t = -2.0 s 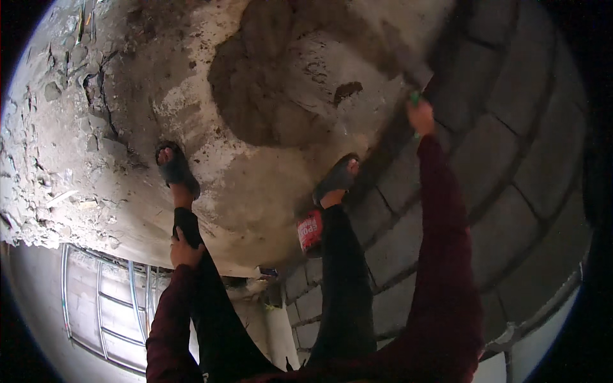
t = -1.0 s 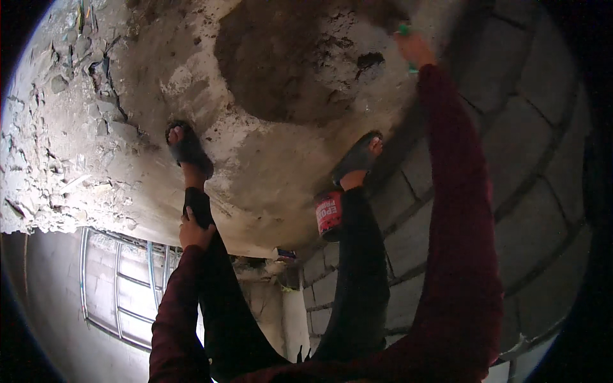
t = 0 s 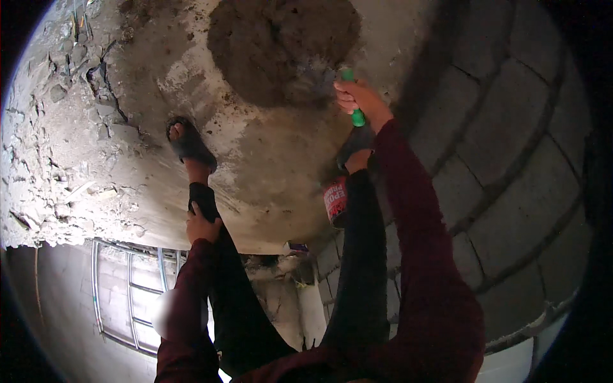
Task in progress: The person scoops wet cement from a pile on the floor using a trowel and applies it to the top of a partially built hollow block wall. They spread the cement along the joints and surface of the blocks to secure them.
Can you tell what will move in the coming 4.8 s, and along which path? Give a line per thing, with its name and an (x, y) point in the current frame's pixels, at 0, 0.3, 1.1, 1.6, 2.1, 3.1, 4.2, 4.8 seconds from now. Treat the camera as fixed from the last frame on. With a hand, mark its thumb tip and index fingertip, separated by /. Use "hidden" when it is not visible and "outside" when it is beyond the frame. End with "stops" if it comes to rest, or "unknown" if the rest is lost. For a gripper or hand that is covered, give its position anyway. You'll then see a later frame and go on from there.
green-handled trowel: (343, 71) (346, 80) (392, 99) (343, 60) (353, 113) (524, 352) hidden hidden
left hand: (217, 221)/(192, 202) (217, 220)/(192, 201) (218, 221)/(193, 203) (218, 217)/(193, 199) (169, 188)/(166, 180) (132, 279)/(129, 266) (165, 306)/(158, 297) (142, 277)/(133, 259)
right hand: (337, 86)/(345, 92) (336, 89)/(348, 90) (386, 122)/(391, 126) (339, 70)/(343, 80) (371, 147)/(373, 147) (502, 362)/(495, 363) unknown

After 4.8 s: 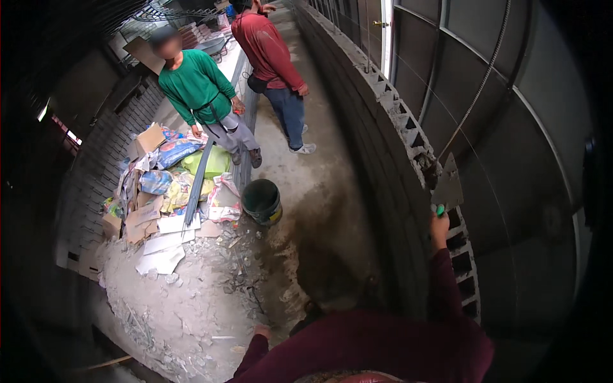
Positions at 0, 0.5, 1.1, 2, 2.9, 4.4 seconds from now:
green-handled trowel: (445, 191) (457, 190) (443, 161) (453, 190) (422, 194) (425, 189)
left hand: (271, 335)/(269, 330) (291, 323)/(287, 318) (285, 328)/(284, 325) (285, 313)/(283, 311) (269, 335)/(268, 334) (275, 320)/(277, 321)
right hand: (434, 211)/(439, 211) (454, 201)/(459, 196) (450, 173)/(453, 170) (452, 196)/(452, 203) (408, 177)/(408, 178) (426, 196)/(422, 200)

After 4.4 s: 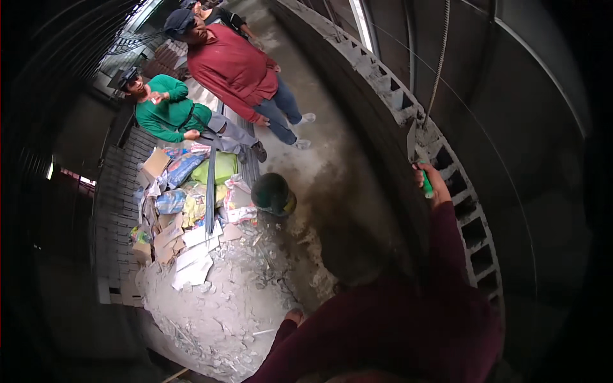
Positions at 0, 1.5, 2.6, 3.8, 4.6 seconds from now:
green-handled trowel: (417, 156) (424, 175) (420, 180) (427, 143) (401, 164)
left hand: (301, 312)/(304, 312) (300, 301)/(299, 301) (311, 314)/(311, 310) (303, 316)/(303, 314) (295, 308)/(295, 310)
right hand: (420, 163)/(416, 168) (429, 176)/(419, 174) (423, 182)/(414, 180) (408, 135)/(407, 139) (394, 185)/(393, 184)

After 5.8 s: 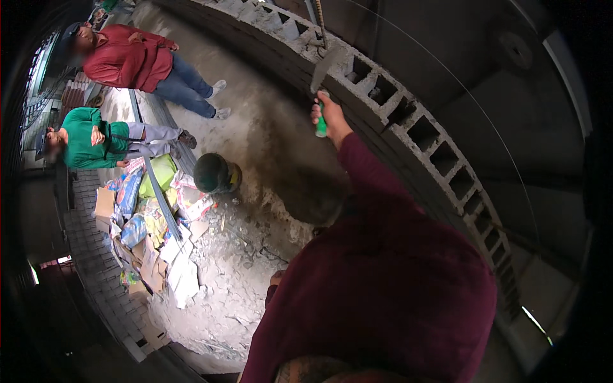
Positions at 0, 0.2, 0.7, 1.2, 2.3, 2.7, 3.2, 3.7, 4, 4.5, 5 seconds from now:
green-handled trowel: (318, 84) (328, 86) (300, 73) (300, 54) (290, 77) (346, 93) (342, 80) (380, 147) (393, 239) (404, 269) (425, 272)
left hand: (286, 272)/(288, 272) (287, 274)/(289, 275) (286, 270)/(288, 266) (292, 280)/(291, 279) (289, 270)/(291, 268) (295, 280)/(296, 280) (283, 255)/(285, 255) (266, 250)/(267, 249) (262, 245)/(265, 245) (271, 241)/(273, 240) (275, 231)/(277, 229)
right hand: (320, 93)/(318, 102) (330, 95)/(329, 102) (293, 82)/(292, 88) (292, 50)/(286, 55) (296, 87)/(297, 96) (349, 113)/(352, 118) (342, 92)/(344, 97) (371, 168)/(370, 169) (388, 256)/(386, 259) (396, 278)/(392, 281) (418, 276)/(414, 277)

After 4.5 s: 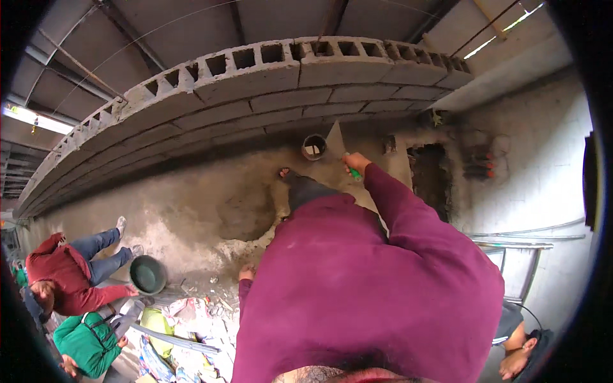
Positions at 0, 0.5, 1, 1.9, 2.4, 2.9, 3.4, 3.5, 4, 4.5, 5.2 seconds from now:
green-handled trowel: (338, 148) (355, 131) (422, 113) (408, 60) (355, 94) (246, 136) (328, 122) (308, 132) (271, 167) (263, 196) (262, 194)
left hand: (253, 267)/(254, 265) (243, 256)/(243, 254) (247, 248)/(246, 248) (279, 242)/(278, 240) (300, 254)/(298, 253) (316, 265)/(315, 265) (314, 262)/(317, 262) (322, 259)/(320, 260) (327, 231)/(326, 238) (331, 228)/(329, 233) (316, 241)/(314, 245)
right hand: (343, 160)/(345, 166) (356, 139)/(355, 144) (421, 120)/(418, 125) (405, 71)/(403, 75) (346, 108)/(351, 116) (276, 150)/(284, 145) (337, 119)/(337, 115) (317, 130)/(316, 123) (276, 165)/(279, 160) (269, 196)/(273, 194) (266, 192)/(271, 189)

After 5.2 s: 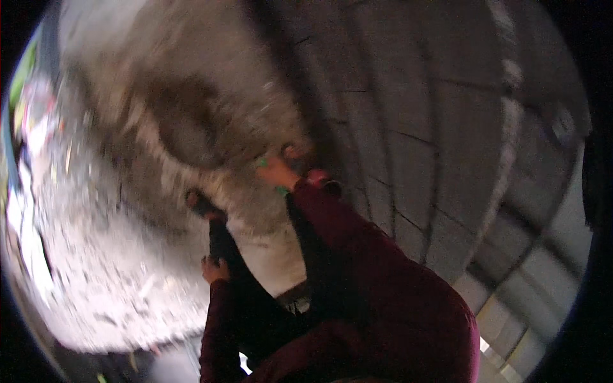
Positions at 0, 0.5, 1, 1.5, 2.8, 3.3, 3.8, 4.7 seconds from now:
green-handled trowel: (255, 159) (406, 223) (454, 300) (466, 286) (459, 270) (483, 248) (471, 270) (479, 279)
left hand: (221, 260)/(213, 257) (174, 251)/(166, 241) (171, 285)/(162, 279) (234, 265)/(226, 255) (210, 265)/(198, 254) (211, 266)/(200, 255) (204, 273)/(204, 259) (212, 260)/(205, 249)
right hand: (262, 169)/(266, 168) (388, 255)/(383, 258) (440, 316)/(435, 318) (455, 300)/(453, 302) (448, 282)/(444, 286) (474, 261)/(471, 263) (463, 286)/(465, 284) (470, 286)/(467, 283)

